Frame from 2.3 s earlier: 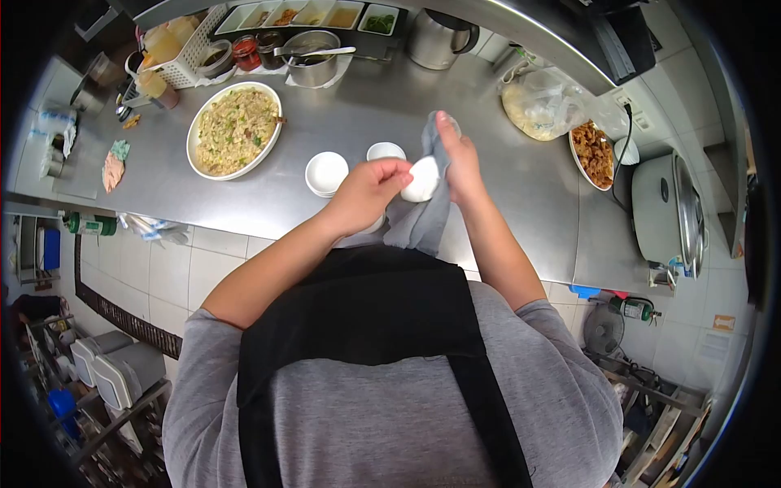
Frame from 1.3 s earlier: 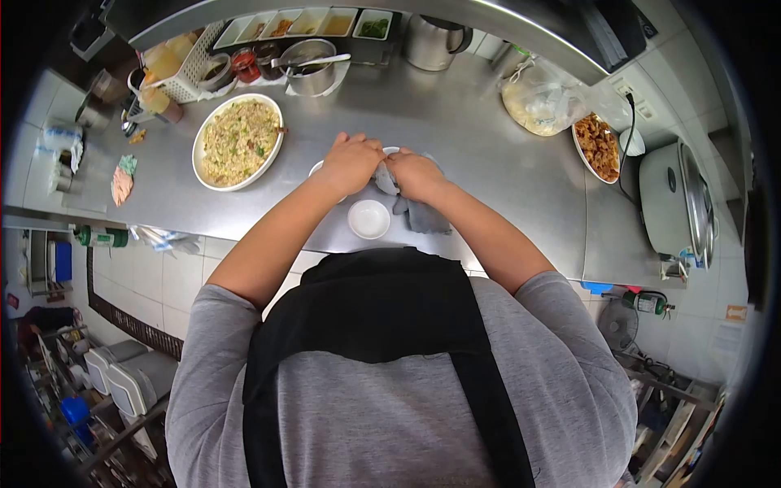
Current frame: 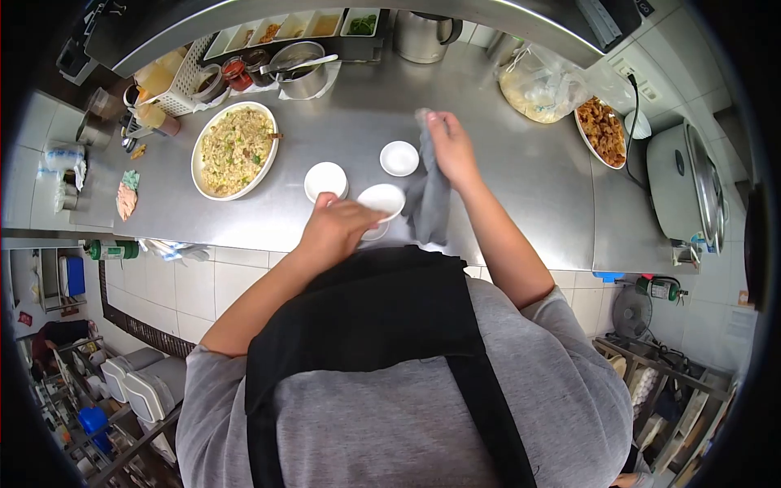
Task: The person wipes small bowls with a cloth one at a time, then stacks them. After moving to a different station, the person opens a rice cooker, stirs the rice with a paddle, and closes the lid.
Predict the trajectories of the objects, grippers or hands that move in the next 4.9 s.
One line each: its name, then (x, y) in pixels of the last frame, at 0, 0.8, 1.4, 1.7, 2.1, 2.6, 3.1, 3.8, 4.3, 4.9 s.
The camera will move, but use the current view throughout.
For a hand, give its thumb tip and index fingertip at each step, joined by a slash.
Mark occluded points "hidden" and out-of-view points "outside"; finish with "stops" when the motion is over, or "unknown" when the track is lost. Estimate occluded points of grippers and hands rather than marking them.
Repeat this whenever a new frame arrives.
gray cloth: (430, 189) (419, 187) (434, 181) (400, 154) (430, 199) (481, 192) (342, 182) (353, 208) (365, 238) (401, 281)
stack of small white bowls: (373, 229) (373, 229) (373, 229) (373, 229) (367, 221) (416, 186) stops
stack of small white bowls: (326, 182) (326, 182) (326, 182) (326, 182) (326, 182) (326, 182) (327, 182) (328, 183) (331, 190) (341, 204)
small white bowl: (381, 200) (369, 219) (369, 219) (369, 219) hidden hidden hidden hidden hidden hidden
small white bowl: (399, 159) (388, 149) (417, 154) (395, 182) (367, 219) hidden hidden hidden hidden hidden
left hand: (370, 225)/(381, 212) (368, 169)/(381, 143) (403, 150)/(414, 156) (386, 160)/(398, 159) (350, 244)/(369, 234) (376, 207)/(381, 169) (338, 208)/(325, 170) (343, 205)/(328, 167) (348, 208)/(315, 160) (323, 183)/(328, 179)
right hand: (427, 114)/(421, 119) (397, 165)/(391, 150) (436, 123)/(427, 128) (383, 151)/(391, 135) (457, 147)/(437, 155) (534, 147)/(501, 139) (322, 210)/(317, 180) (329, 214)/(332, 192) (336, 194)/(347, 178) (403, 255)/(404, 231)

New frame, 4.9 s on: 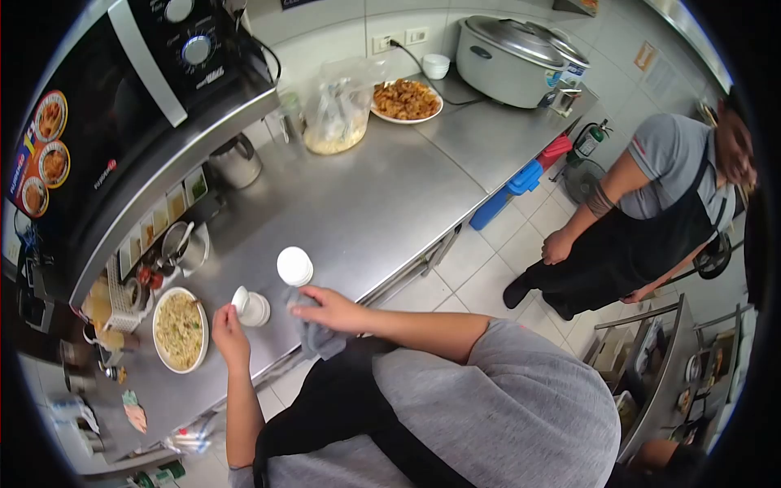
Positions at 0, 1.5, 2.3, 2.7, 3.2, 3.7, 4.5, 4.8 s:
gray cloth: (315, 327) (253, 320) (235, 314) (250, 305) (258, 318) (282, 307) (254, 308) (262, 318)
stack of small white bowls: (254, 311) (243, 298) (221, 297) stops
small white bowl: (242, 300) (217, 299) (217, 299) hidden hidden hidden hidden hidden
small white bowl: hidden hidden hidden hidden (239, 299) (241, 305) (208, 300) (212, 295)
left hand: (232, 305)/(235, 301) (231, 317)/(236, 304) (239, 315)/(244, 309) (221, 315)/(219, 305) (235, 317)/(238, 304) (240, 316)/(240, 308) (213, 308)/(213, 301) (227, 309)/(223, 295)
right hand: (294, 308)/(293, 295) (252, 321)/(249, 305) (212, 298)/(228, 296) (246, 321)/(233, 290) (253, 322)/(243, 307) (285, 278)/(281, 276) (244, 296)/(237, 276) (263, 325)/(246, 306)

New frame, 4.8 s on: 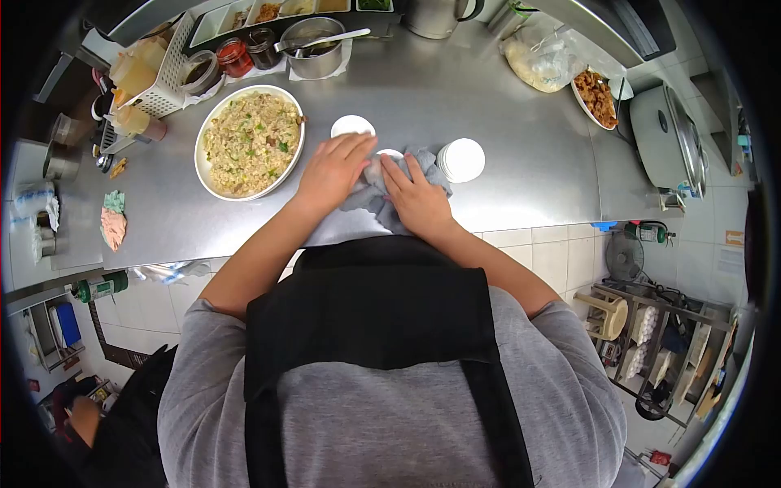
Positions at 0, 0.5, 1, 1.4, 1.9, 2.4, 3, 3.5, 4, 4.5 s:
gray cloth: (393, 192) (389, 190) (394, 194) (388, 142) (396, 149) (406, 193) (440, 183) (405, 160) (394, 171) (378, 193)
small white bowl: hidden hidden (387, 161) (377, 170) (377, 170) (384, 167) (379, 157) (366, 139) (354, 123) (351, 122)
left hand: (365, 159)/(373, 140) (363, 177)/(372, 152) (365, 193)/(378, 147) (355, 165)/(328, 139) (350, 152)/(328, 127) (371, 196)/(371, 185) (372, 150)/(378, 157) (396, 177)/(409, 177) (357, 143)/(360, 128) (348, 183)/(360, 162)
right hand: (388, 199)/(383, 167) (389, 188)/(393, 158) (398, 185)/(393, 171) (376, 136)/(370, 111) (398, 125)/(374, 113) (421, 190)/(405, 169) (455, 174)/(457, 152) (408, 129)/(407, 139) (379, 198)/(367, 165) (380, 191)/(367, 181)

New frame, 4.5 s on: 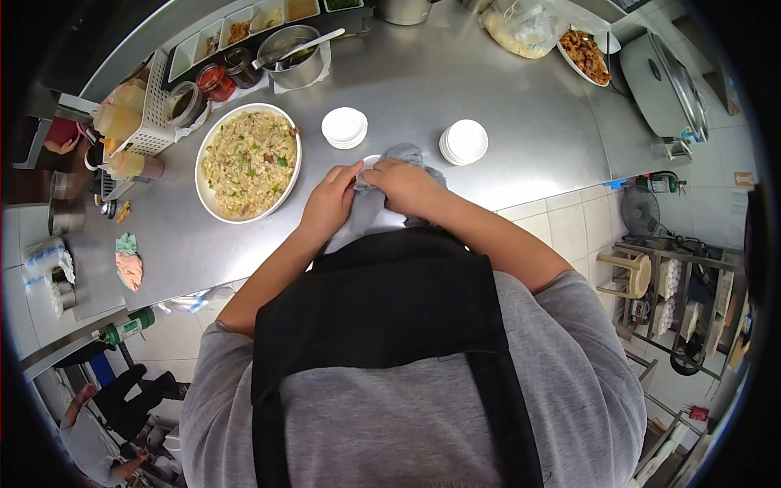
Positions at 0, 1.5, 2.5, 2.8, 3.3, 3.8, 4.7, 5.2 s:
gray cloth: (384, 189) (414, 162) (417, 151) (404, 141) (393, 145) stops
stack of small white bowls: (464, 142) (464, 142) (464, 142) (464, 142) (464, 142) (462, 145) (400, 143) (232, 188)
stack of small white bowls: (344, 127) (344, 127) (344, 127) (344, 127) (346, 122) (352, 124) (159, 247) (109, 149)
small white bowl: hidden (374, 174) (386, 164) (371, 147) (346, 120) hidden hidden hidden
left hand: (352, 185)/(361, 163) (345, 148)/(351, 137) (379, 169)/(385, 162) (379, 155)/(393, 146) (355, 142)/(355, 129) (349, 121)/(340, 116) (151, 254)/(157, 235) (108, 149)/(111, 144)
right hand: (386, 188)/(371, 180) (383, 174)/(392, 139) (387, 150)/(391, 127) (375, 144)/(368, 126) (396, 125)/(411, 98) (464, 144)/(465, 131) (404, 121)/(373, 111) (221, 176)/(236, 150)

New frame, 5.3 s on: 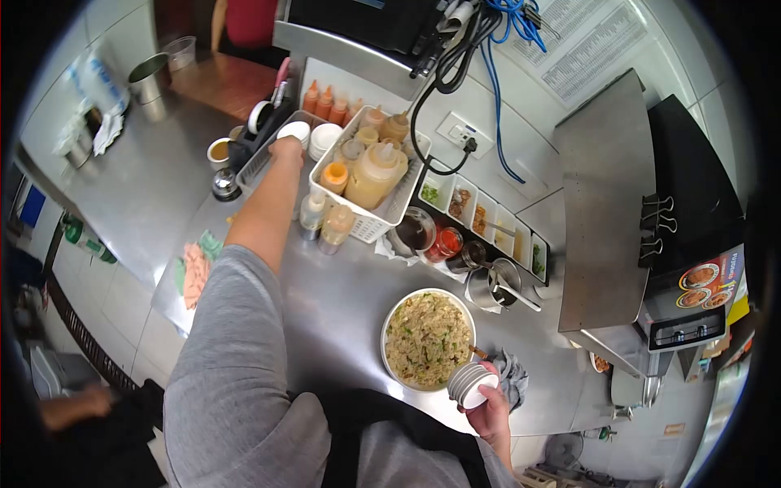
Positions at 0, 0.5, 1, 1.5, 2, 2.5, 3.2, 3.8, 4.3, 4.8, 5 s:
gray cloth: (510, 379) (510, 379) (510, 379) (510, 379) (505, 387) (518, 478) (501, 459) (498, 436) hidden hidden hidden
stack of small white bowls: (472, 386) (450, 343) (257, 213) (299, 132) hidden hidden hidden hidden hidden hidden hidden
left hand: (292, 134)/(284, 139) (271, 194)/(267, 164) (250, 203)/(272, 200) (303, 151)/(308, 152) (252, 180)/(249, 163) (507, 471)/(528, 467) (486, 435)/(490, 433) (490, 438)/(485, 436) (535, 440)/(530, 440) (587, 439)/(582, 442) (642, 421)/(641, 419)
right hand: (484, 383)/(483, 362) (461, 341)/(461, 314) (396, 351)/(397, 301) (481, 416)/(486, 407) (482, 418)/(488, 413) (555, 484)/(560, 482) (527, 471)/(528, 468) (510, 433)/(515, 420) (527, 464)/(531, 456) outside (541, 479)/(539, 477)

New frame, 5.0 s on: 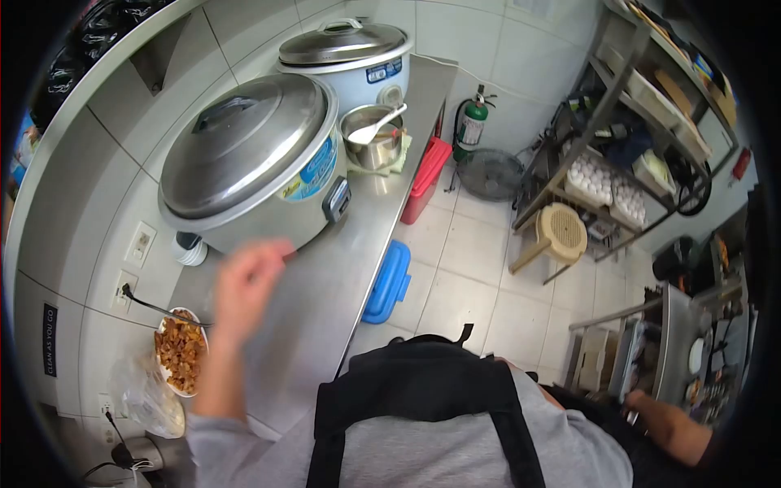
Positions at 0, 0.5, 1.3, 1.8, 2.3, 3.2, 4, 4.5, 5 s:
steel rice cooker lid with white handle: (343, 43) (343, 43) (343, 43) (343, 43) (343, 43) (352, 16) (279, 83) (240, 117) (279, 113)
left hand: (279, 257)/(285, 247) (212, 108)/(221, 96) (221, 111)/(228, 100) (222, 102)/(229, 95) (224, 101)/(228, 98) (424, 140)/(408, 139) (463, 312)/(458, 321) (544, 303)/(547, 307) (451, 311)/(451, 316)
right hand: (480, 367)/(479, 361) (521, 293)/(521, 295) (491, 155)/(491, 157) (416, 18)/(410, 18) (389, 16)/(383, 16) outside (279, 30)/(260, 28) (232, 73)/(216, 67) (382, 125)/(377, 123)

